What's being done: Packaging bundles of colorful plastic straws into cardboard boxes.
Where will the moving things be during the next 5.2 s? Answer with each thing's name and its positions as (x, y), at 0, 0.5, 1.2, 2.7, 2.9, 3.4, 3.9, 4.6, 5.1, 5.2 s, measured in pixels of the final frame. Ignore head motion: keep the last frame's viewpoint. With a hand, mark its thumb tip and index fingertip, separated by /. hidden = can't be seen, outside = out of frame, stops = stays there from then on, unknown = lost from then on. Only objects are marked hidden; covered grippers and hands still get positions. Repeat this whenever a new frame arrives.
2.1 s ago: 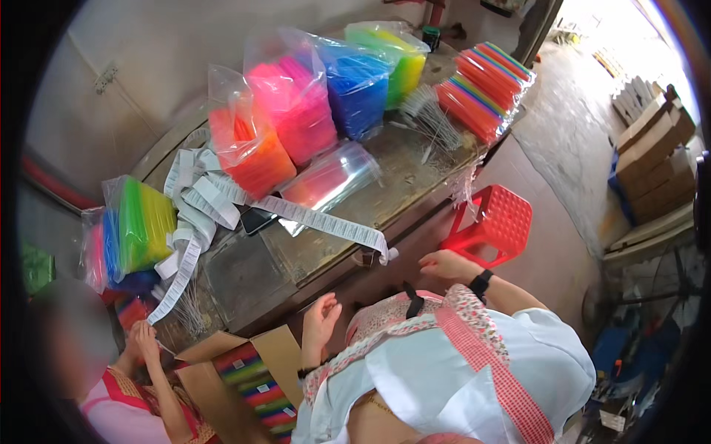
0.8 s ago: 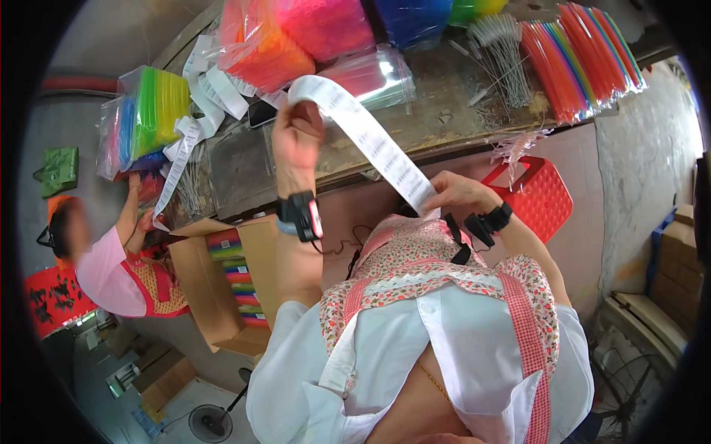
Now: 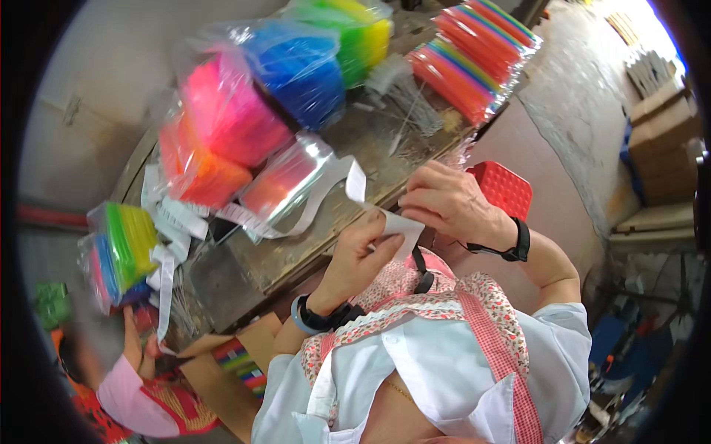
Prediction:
white barcode label strip: (347, 169) (379, 163) (399, 152) (405, 128) (399, 126) (387, 110) (380, 113) (377, 125) (367, 145) (367, 143)
left hand: (396, 243)/(403, 226) (459, 200)/(462, 191) (452, 159)/(457, 152) (468, 121)/(469, 120) (457, 126)/(457, 123) (454, 112)/(453, 105) (456, 112)/(456, 111) (446, 131)/(446, 131) (423, 140)/(420, 137) (423, 138)/(420, 135)
right hand: (414, 212)/(413, 201) (481, 188)/(476, 178) (483, 68)/(491, 71) (474, 102)/(473, 100) (497, 36)/(499, 40) (477, 70)/(473, 61) (458, 100)/(452, 91) (508, 43)/(506, 43) (508, 28)/(514, 32) (519, 29)/(528, 33)

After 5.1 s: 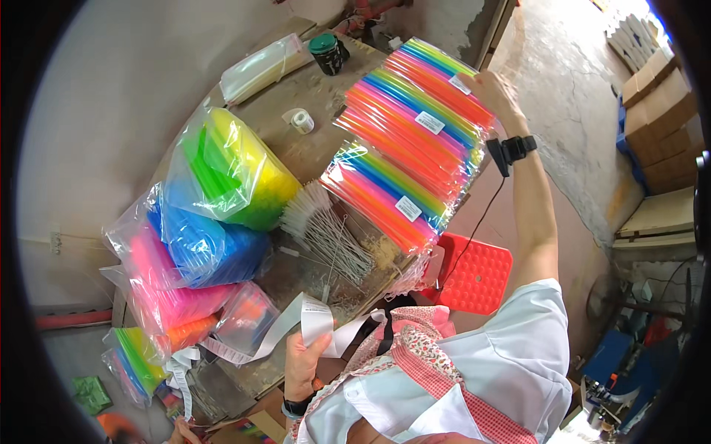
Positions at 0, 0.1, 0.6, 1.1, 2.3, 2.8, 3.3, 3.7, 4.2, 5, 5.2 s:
white barcode label strip: (294, 309) (294, 306) (297, 303) (299, 304) (282, 315) (272, 314) (308, 369) (276, 388) (295, 373) (316, 344) (300, 335)
bundle of rainbow straw packs: (439, 78) (443, 79) (448, 60) (404, 116) (376, 203) (324, 296) (232, 392) (227, 379) stops
left hand: (330, 338)/(331, 325) (330, 335)/(331, 322) (336, 327)/(336, 314) (338, 331)/(340, 319) (322, 355)/(324, 341) (316, 375)/(316, 363) (330, 403)/(332, 398) (302, 416)/(304, 407) (340, 420)/(345, 411) (366, 367)/(372, 351) (360, 356)/(364, 337)
right hand: (462, 83)/(474, 84) (481, 78)/(494, 78) (501, 66)/(500, 75) (445, 113)/(456, 104) (411, 196)/(422, 181) (385, 294)/(370, 259) (236, 388)/(232, 371) (259, 385)/(255, 379) (347, 417)/(343, 411) (402, 204)/(409, 204) (396, 212)/(403, 209)

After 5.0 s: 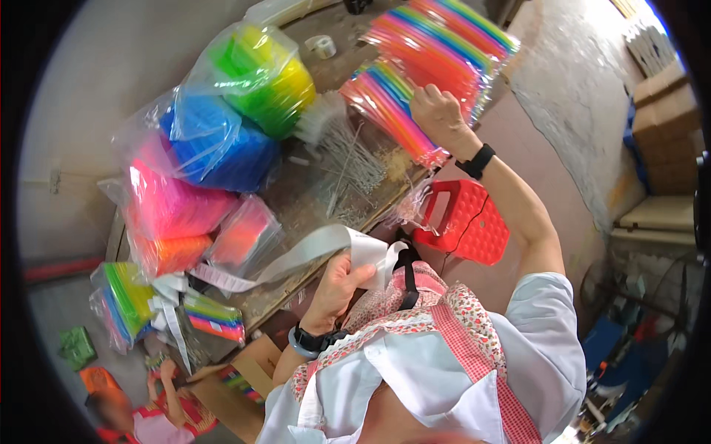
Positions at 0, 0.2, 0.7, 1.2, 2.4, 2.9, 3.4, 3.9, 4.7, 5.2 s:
white barcode label strip: (322, 239) (312, 233) (313, 236) (325, 226) (291, 233) (304, 233) (311, 225) (294, 231) (301, 243) (294, 234)
left hand: (376, 269)/(383, 253) (372, 252)/(376, 233) (403, 237)/(406, 227) (413, 220)/(418, 217) (379, 265)/(374, 264) (371, 275)/(374, 255) (350, 230)/(353, 216) (355, 245)/(361, 235) (343, 251)/(345, 239) (326, 250)/(322, 243)
right hand: (421, 109)/(427, 110) (412, 124)/(419, 122) (407, 218)/(400, 207) (419, 193)/(414, 189) (384, 233)/(376, 225) (423, 103)/(425, 102) (450, 69)/(453, 64) (363, 224)/(358, 216) (489, 38)/(492, 41) (480, 31)/(490, 33)

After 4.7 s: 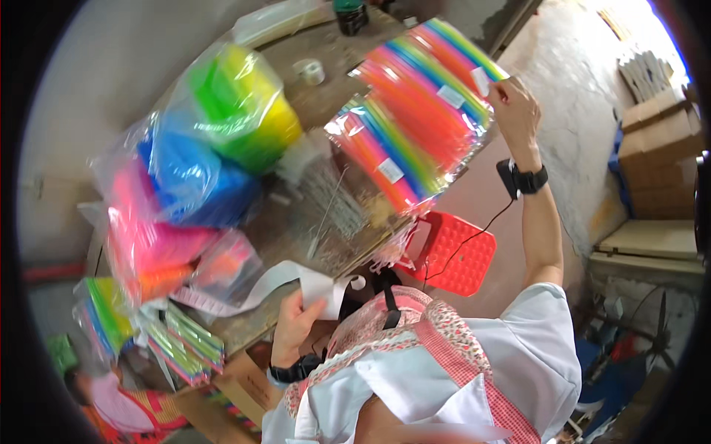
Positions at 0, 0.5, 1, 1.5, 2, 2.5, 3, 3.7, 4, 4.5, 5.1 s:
white barcode label strip: (281, 272) (278, 254) (274, 265) (229, 317) stops
bundle of rainbow straw packs: (198, 335) (198, 335) (198, 335) (198, 335) (198, 335) (198, 335) (198, 335) (198, 335) (198, 334) (171, 351) (189, 356)
bundle of rainbow straw packs: (461, 58) (461, 58) (459, 60) (433, 80) (422, 92) (382, 112) (235, 309) hidden hidden hidden hidden
pack of rainbow straws: (383, 153) (383, 153) (383, 153) (383, 153) (379, 145) (354, 164) (295, 299) (205, 387) (210, 398) (191, 371) (218, 363)
left hand: (324, 302)/(325, 290) (307, 292)/(303, 284) (322, 263)/(316, 252) (385, 193)/(375, 185) (393, 158)/(380, 148) (366, 189)/(349, 168) (289, 322)/(286, 289) (207, 396)/(200, 385) (215, 407)/(209, 397) (204, 386)/(188, 371) (207, 372)/(179, 347)
right hand: (491, 89)/(494, 92) (480, 70)/(490, 72) (489, 77)/(497, 72) (472, 85)/(478, 93) (459, 102)/(463, 97) (458, 133)/(439, 114) (350, 306)/(334, 273) (204, 330)/(205, 300) (202, 325)/(203, 302) (205, 357)/(195, 339) (212, 344)/(201, 324)

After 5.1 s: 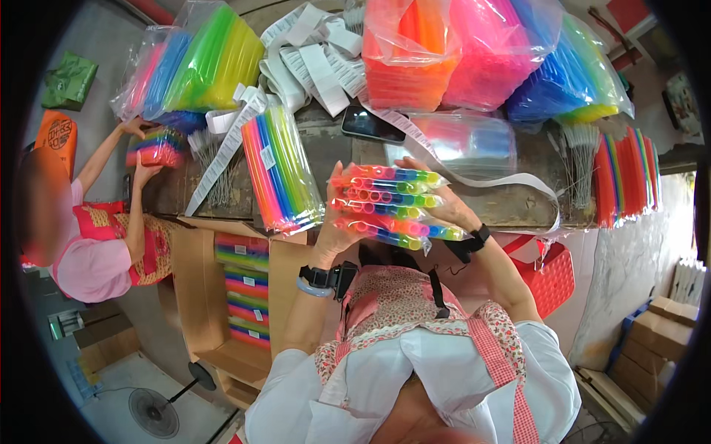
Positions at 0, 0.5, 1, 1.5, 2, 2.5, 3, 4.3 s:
bundle of rainbow straw packs: (394, 186) (385, 188) (383, 191) (387, 189) (388, 197) (391, 200) (402, 210) (375, 198)
pack of rainbow straws: hidden hidden (388, 171) (395, 167) (396, 171) (389, 159) (488, 165) (498, 178)
left hand: (379, 229)/(343, 165) (370, 215)/(348, 163) (362, 204)/(348, 164) (384, 215)/(358, 164) (387, 221)/(358, 168) (391, 223)/(352, 180) (390, 222)/(376, 188) (384, 246)/(334, 200)
right hand: (414, 198)/(406, 166) (444, 170)/(414, 154) (443, 190)/(424, 150) (431, 175)/(412, 156) (436, 188)/(414, 156) (420, 149)/(411, 141) (510, 137)/(504, 137) (417, 223)/(413, 181)

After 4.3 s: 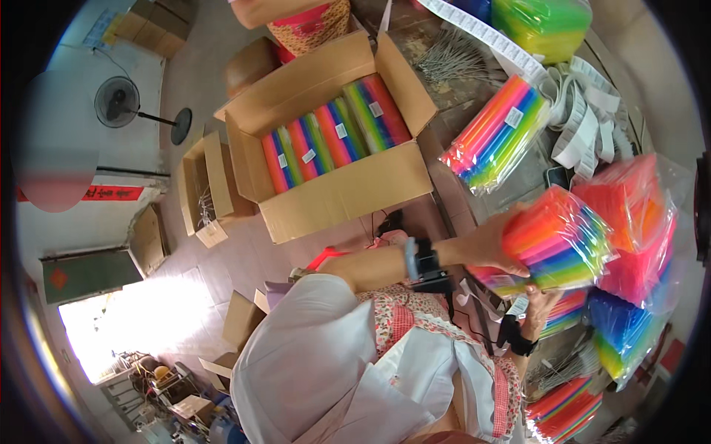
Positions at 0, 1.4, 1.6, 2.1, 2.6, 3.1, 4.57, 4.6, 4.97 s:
bundle of rainbow straw packs: (550, 244) (338, 129) (345, 138) (347, 137) (344, 126) stops
stack of rainbow straw packs: (498, 133) (498, 133) (498, 133) (498, 133) (498, 133) (507, 138) (531, 245) (532, 247) (530, 227)
left hand: (524, 271)/(537, 210) (336, 143)/(338, 144) (345, 152)/(344, 157) (347, 147)/(333, 151) (454, 123)/(450, 113) (506, 144)/(497, 136) (513, 238)/(531, 209) (513, 236)/(531, 209) (518, 218)/(525, 204)
right hand: (526, 279)/(547, 257) (414, 166)/(435, 154) (408, 167)/(430, 153) (408, 166)/(422, 147) (510, 154)/(524, 164) (507, 162)/(530, 159) (544, 245)/(545, 223) (544, 247)/(545, 223) (521, 256)/(544, 229)

